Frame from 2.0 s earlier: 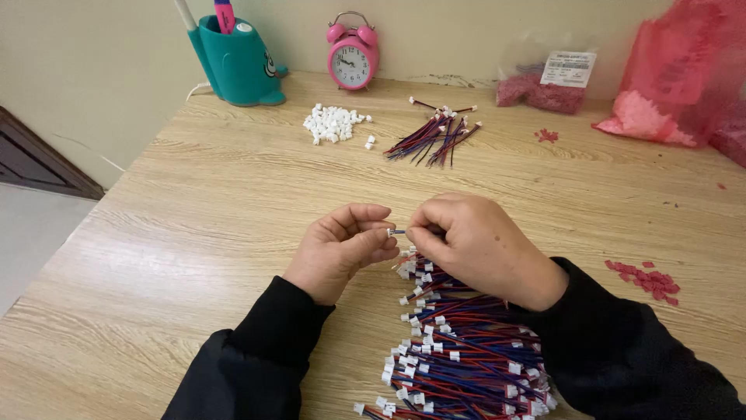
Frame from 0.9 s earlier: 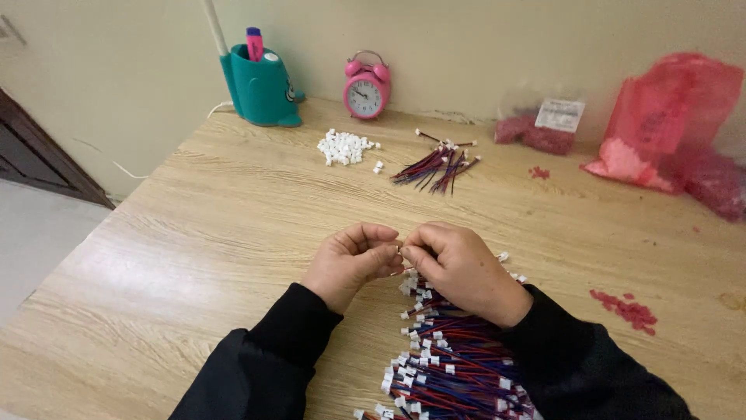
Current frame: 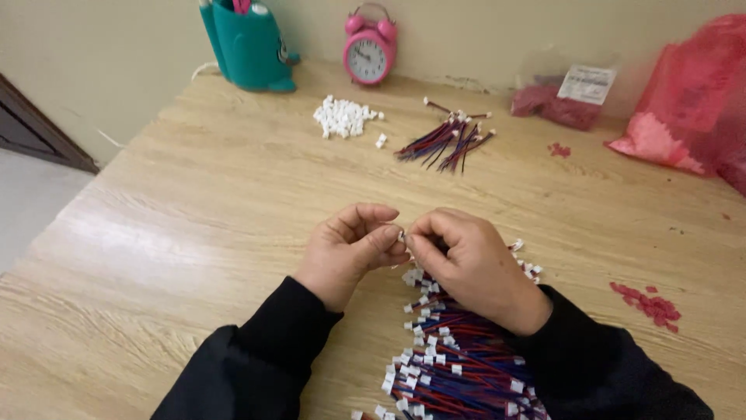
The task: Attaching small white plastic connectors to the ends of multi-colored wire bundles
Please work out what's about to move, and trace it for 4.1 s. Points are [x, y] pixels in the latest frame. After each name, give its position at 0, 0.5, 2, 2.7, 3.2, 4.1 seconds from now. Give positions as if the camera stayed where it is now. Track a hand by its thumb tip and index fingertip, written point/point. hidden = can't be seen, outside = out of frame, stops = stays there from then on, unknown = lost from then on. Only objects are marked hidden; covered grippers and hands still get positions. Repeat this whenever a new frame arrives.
red and blue wire bundle: [408, 238] [411, 231] [439, 237] [429, 240] [456, 244] [456, 244]
left hand: [396, 230]/[394, 214] [396, 227]/[400, 216] [396, 228]/[405, 223] [401, 234]/[407, 227] [431, 255]/[434, 247] [410, 242]/[418, 227]
right hand: [409, 239]/[409, 244] [413, 234]/[410, 237] [423, 240]/[436, 250] [416, 243]/[426, 248] [507, 140]/[490, 128] [530, 183]/[529, 184]

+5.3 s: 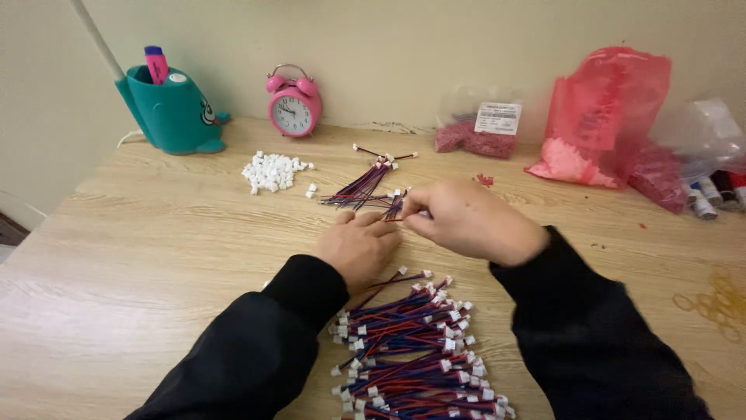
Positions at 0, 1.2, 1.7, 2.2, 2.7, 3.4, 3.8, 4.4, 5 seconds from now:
red and blue wire bundle: [400, 217] [371, 259] [380, 251] [352, 254] [348, 252] [346, 244] [348, 248] [338, 253] [338, 276]
left hand: [387, 253]/[396, 240] [368, 261]/[370, 263] [378, 254]/[378, 258] [334, 260]/[336, 268] [328, 257]/[332, 249] [324, 247]/[333, 241] [334, 249]/[340, 246] [316, 251]/[317, 260] [307, 292]/[297, 281]
right hand: [407, 220]/[408, 219] [387, 267]/[375, 247] [396, 260]/[385, 236] [375, 254]/[379, 229] [350, 248]/[361, 256] [352, 247]/[354, 255] [352, 248]/[353, 253] [347, 254]/[342, 257] [337, 263]/[349, 276]

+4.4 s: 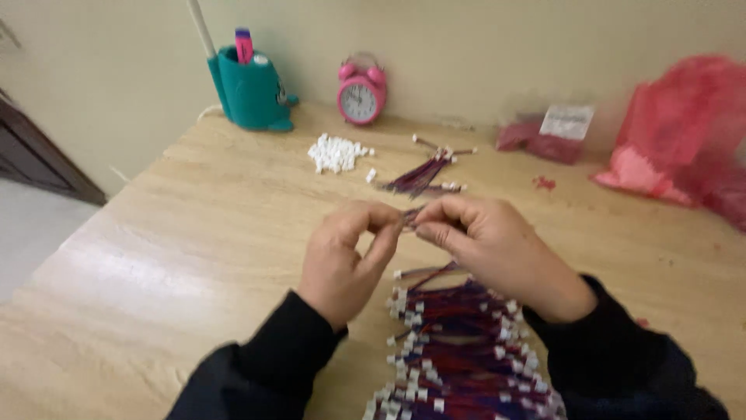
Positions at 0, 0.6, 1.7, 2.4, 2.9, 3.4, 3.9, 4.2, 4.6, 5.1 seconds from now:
red and blue wire bundle: [413, 228] [407, 250] [403, 251] [404, 252] [405, 247] [402, 249] stops
left hand: [395, 222]/[395, 230] [365, 266]/[354, 255] [372, 246]/[382, 234] [388, 254]/[393, 248] [380, 247]/[393, 241] stops
right hand: [420, 230]/[413, 233] [409, 238]/[417, 252] [409, 251]/[413, 260] [409, 253]/[416, 257] [411, 251]/[414, 256] [410, 252]/[411, 256] [408, 252]/[409, 258] [408, 251]/[413, 256] [408, 253]/[415, 256] [406, 249]/[402, 257]

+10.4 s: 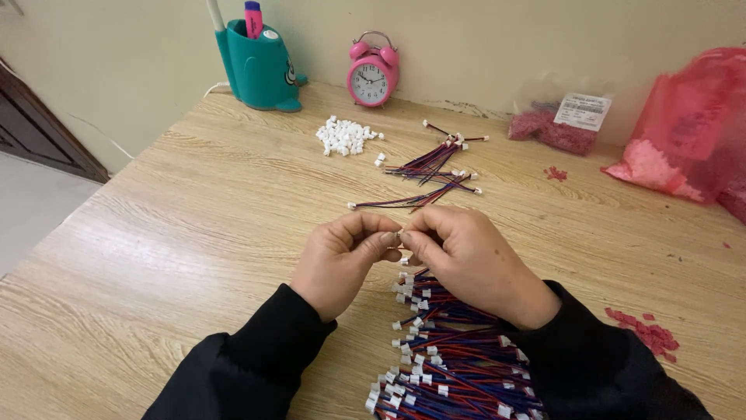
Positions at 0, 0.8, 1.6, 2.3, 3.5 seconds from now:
left hand: [392, 233]/[398, 225] [386, 227]/[391, 220] [382, 228]/[386, 211] [383, 229]/[388, 215] [391, 233]/[394, 224]
right hand: [405, 234]/[406, 245] [402, 236]/[396, 233] [407, 232]/[412, 235] stops

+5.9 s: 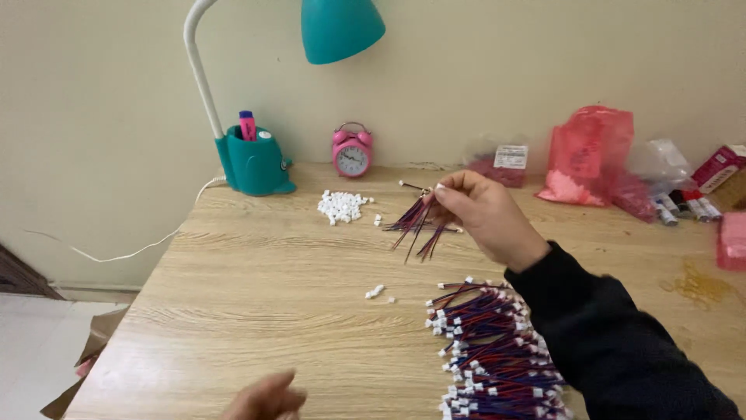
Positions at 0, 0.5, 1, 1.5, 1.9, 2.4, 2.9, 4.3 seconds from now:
red and blue wire bundle: [417, 222] [422, 258] [427, 256] [413, 276] [411, 269] [417, 268] [427, 270] [425, 283]
left hand: [299, 410]/[299, 363] [427, 266]/[425, 254] [411, 272]/[411, 271] [406, 281]/[408, 281] [399, 275]/[399, 271] [407, 272]/[407, 270] [398, 294]/[397, 280] [409, 285]/[408, 277]
right hand: [437, 193]/[436, 194] [436, 250]/[431, 248] [458, 237]/[455, 238] [422, 268]/[421, 270] [423, 264]/[421, 271] [425, 262]/[420, 261] [435, 267]/[433, 269] [432, 282]/[434, 286]

